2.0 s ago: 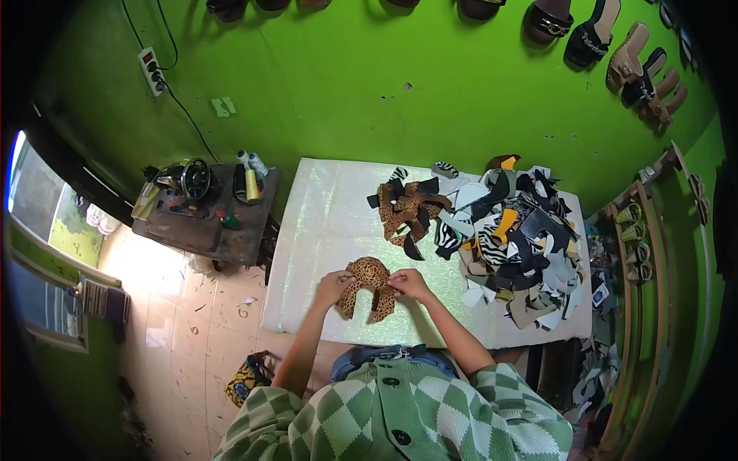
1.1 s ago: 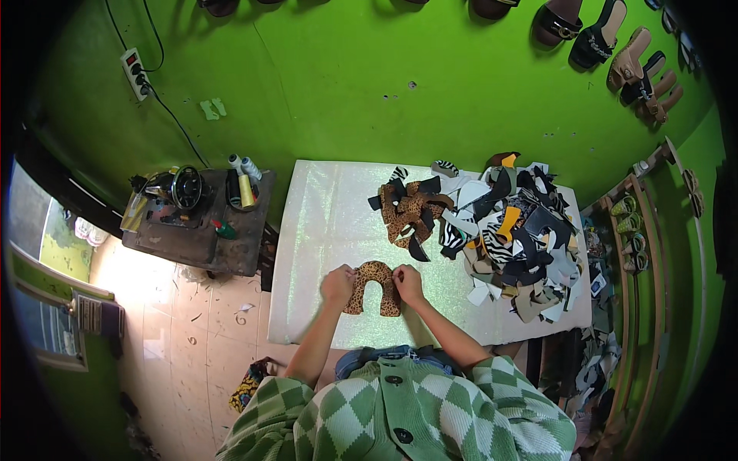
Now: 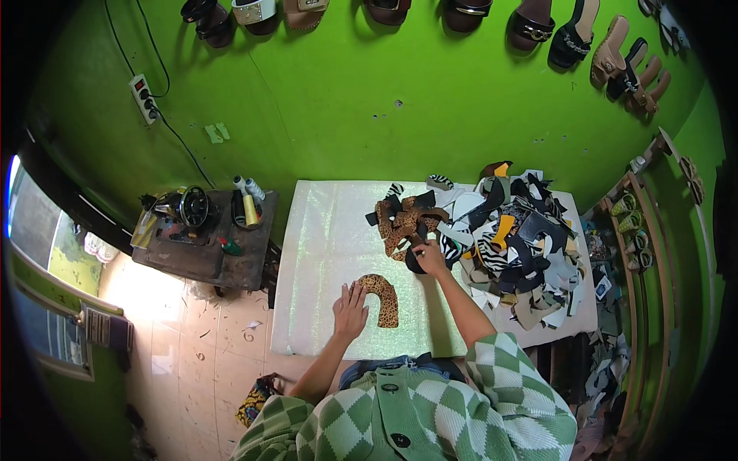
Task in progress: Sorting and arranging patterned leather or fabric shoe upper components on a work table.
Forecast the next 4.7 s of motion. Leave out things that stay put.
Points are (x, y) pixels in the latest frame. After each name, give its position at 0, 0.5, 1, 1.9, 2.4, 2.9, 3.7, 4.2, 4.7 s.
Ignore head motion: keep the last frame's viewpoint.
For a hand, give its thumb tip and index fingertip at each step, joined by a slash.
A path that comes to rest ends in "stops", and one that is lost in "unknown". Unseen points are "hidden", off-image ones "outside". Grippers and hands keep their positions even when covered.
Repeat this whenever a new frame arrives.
leopard-print U-shaped piece: (415, 254) (427, 238) (435, 268) (427, 306) stops
leopard-print toe piece: hidden hidden hidden (421, 257) (417, 243) (413, 269) (433, 295) stops
left hand: (367, 309)/(364, 288) (381, 281)/(377, 262) (428, 278)/(425, 272) (409, 321)/(420, 307) (387, 315)/(391, 301) (392, 303)/(386, 285) (424, 300)/(417, 297) (418, 305)/(410, 300) (416, 305)/(409, 300)
right hand: (419, 254)/(416, 248) (437, 230)/(432, 225) (456, 268)/(453, 264) (446, 315)/(441, 304) (420, 273)/(414, 260) (420, 264)/(420, 260) (442, 303)/(443, 298) stops

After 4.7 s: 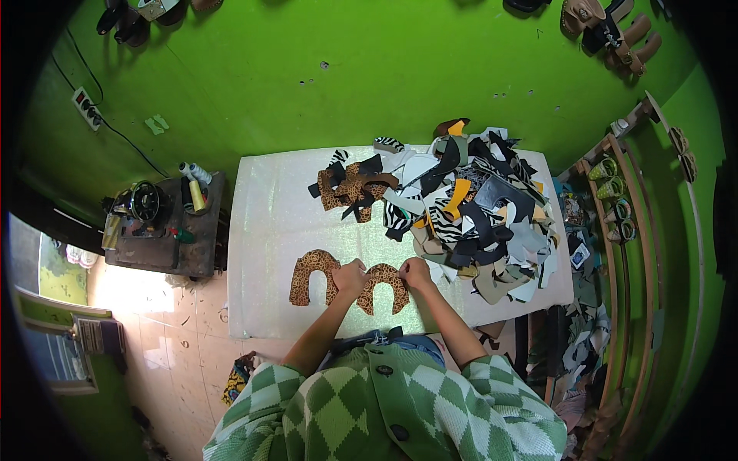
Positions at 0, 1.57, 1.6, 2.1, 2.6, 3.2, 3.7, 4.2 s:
leopard-print U-shaped piece: (383, 279) (383, 279) (383, 279) (383, 279) (383, 279) (348, 281) (320, 267) (315, 268)
leopard-print toe piece: (383, 270) (383, 269) (383, 269) (383, 269) (383, 270) (349, 268) (321, 256) (317, 255)
left hand: (370, 278)/(363, 272) (370, 299)/(372, 280) (370, 299)/(372, 280) (368, 298)/(368, 280) (370, 278)/(363, 270) (331, 275)/(328, 269) (307, 268)/(303, 263) (317, 284)/(310, 263)
right hand: (398, 275)/(403, 274) (407, 292)/(398, 278) (408, 292)/(399, 278) (413, 295)/(404, 277) (400, 279)/(408, 269) (368, 275)/(369, 275) (347, 264)/(345, 258) (337, 281)/(331, 262)

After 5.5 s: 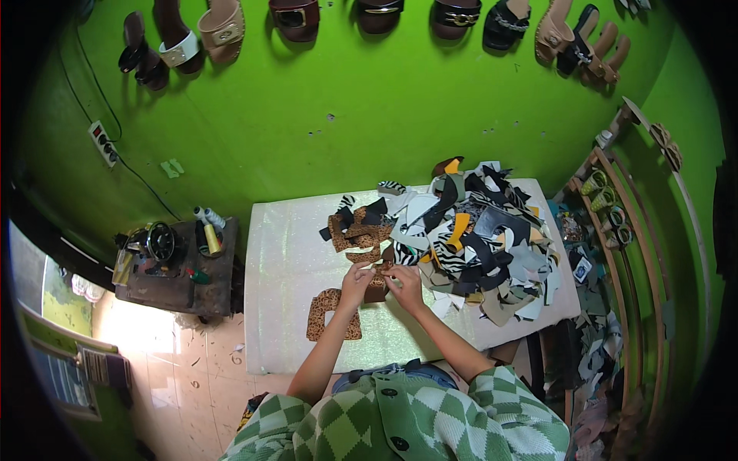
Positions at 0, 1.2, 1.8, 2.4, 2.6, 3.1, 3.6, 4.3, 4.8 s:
leopard-print U-shaped piece: (375, 287) (383, 297) (398, 304) (403, 306) (402, 302) (396, 302) stops
leopard-print toe piece: hidden hidden (426, 324) (421, 323) (432, 321) (422, 310) (401, 305) (396, 294) (398, 296)
left hand: (372, 272)/(369, 264) (382, 293)/(386, 288) (386, 304)/(390, 301) (393, 304)/(397, 300) (385, 304)/(387, 301) (377, 306)/(373, 293) (396, 302)/(395, 295) (387, 297)/(386, 291) (389, 299)/(386, 296)
right hand: (386, 279)/(386, 275) (394, 298)/(385, 278) (424, 322)/(421, 319) (416, 312)/(410, 301) (421, 315)/(422, 314) (420, 298)/(425, 286) (404, 290)/(405, 293) (411, 293)/(407, 294) (410, 294)/(404, 298)

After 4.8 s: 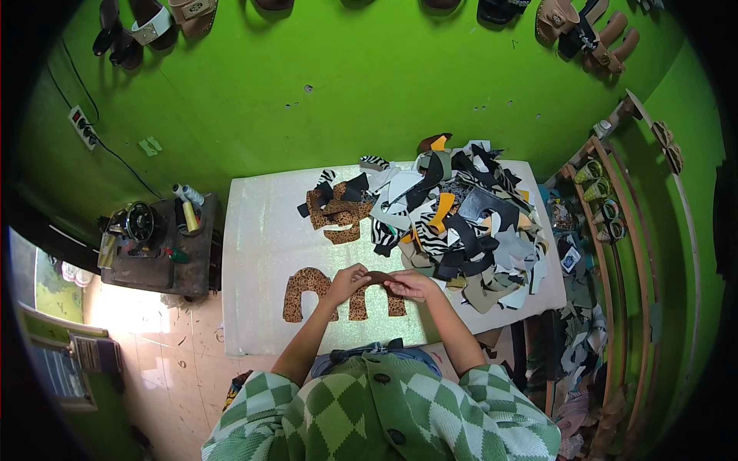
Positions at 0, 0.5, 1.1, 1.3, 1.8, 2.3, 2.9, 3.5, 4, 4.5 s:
left hand: (369, 280)/(366, 276) (365, 280)/(361, 273) (362, 280)/(355, 276) (362, 281)/(353, 278) (362, 281)/(352, 279) (361, 299)/(363, 285) (364, 300)/(366, 282) (370, 302)/(370, 281) (367, 297)/(362, 280) (364, 283)/(353, 275)
right hand: (391, 274)/(384, 278) (384, 277)/(387, 279) (389, 279)/(395, 280) (389, 280)/(395, 280) (391, 281)/(396, 281) (389, 293)/(384, 282) (392, 295)/(382, 281) (403, 296)/(395, 280) (404, 296)/(396, 281) (387, 282)/(397, 275)

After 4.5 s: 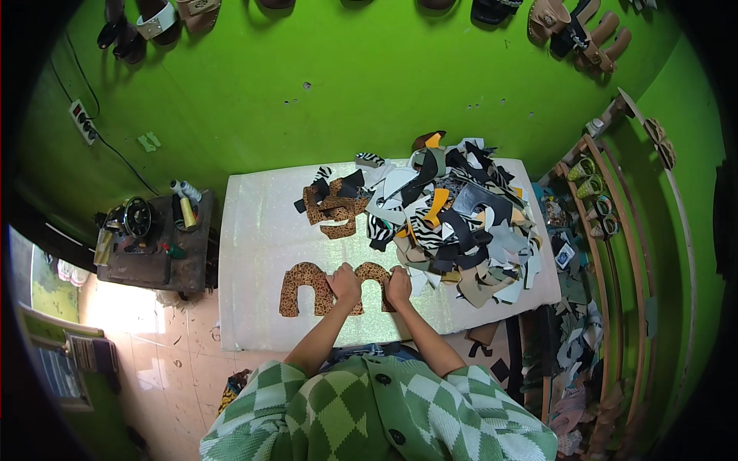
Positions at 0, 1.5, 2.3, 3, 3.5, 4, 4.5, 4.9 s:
leopard-print U-shaped piece: (370, 277) (299, 277) stops
leopard-print toe piece: (370, 267) (303, 267) stops
leopard-print U-shaped piece: (338, 232) (336, 231) (344, 266) (367, 284) stops
leopard-print toe piece: hidden hidden hidden hidden (398, 177) (368, 165) (366, 178) (364, 188)
zebra-print curved piece: (379, 230) (379, 230) (379, 230) (379, 230) (370, 224) (359, 217) (363, 229) (363, 229)
left hand: (359, 279)/(347, 271) (286, 275)/(279, 268) (311, 274)/(306, 257) (350, 280)/(351, 268) (330, 274)/(330, 264) (329, 266)/(328, 255) (314, 272)/(313, 262) (327, 268)/(328, 259)
right hand: (382, 278)/(392, 270) (341, 243)/(345, 230) (360, 269)/(353, 263) (385, 265)/(376, 255) (400, 196)/(402, 172) (380, 193)/(377, 158) (372, 203)/(366, 195) (377, 202)/(376, 195)

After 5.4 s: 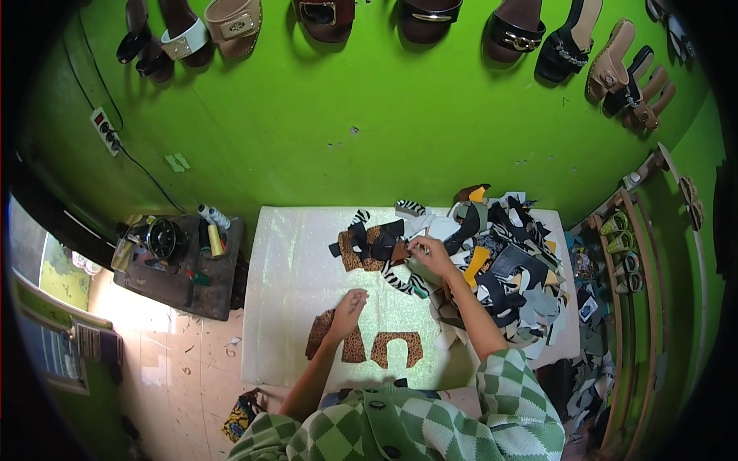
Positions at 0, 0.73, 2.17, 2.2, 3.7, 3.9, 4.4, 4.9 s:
leopard-print toe piece: (400, 251) (399, 322) stops
left hand: (364, 302)/(365, 294) (387, 325)/(385, 322) (381, 332)/(373, 327) (382, 332)/(374, 327) (391, 351)/(392, 332) (388, 350)/(387, 332) (380, 338)/(373, 329) (381, 333)/(376, 331)
right hand: (413, 252)/(411, 248) (411, 323)/(411, 320) (407, 330)/(413, 329) (407, 331)/(414, 329) (413, 346)/(405, 334) (415, 350)/(411, 334) (417, 337)/(420, 326) (409, 333)/(412, 329)

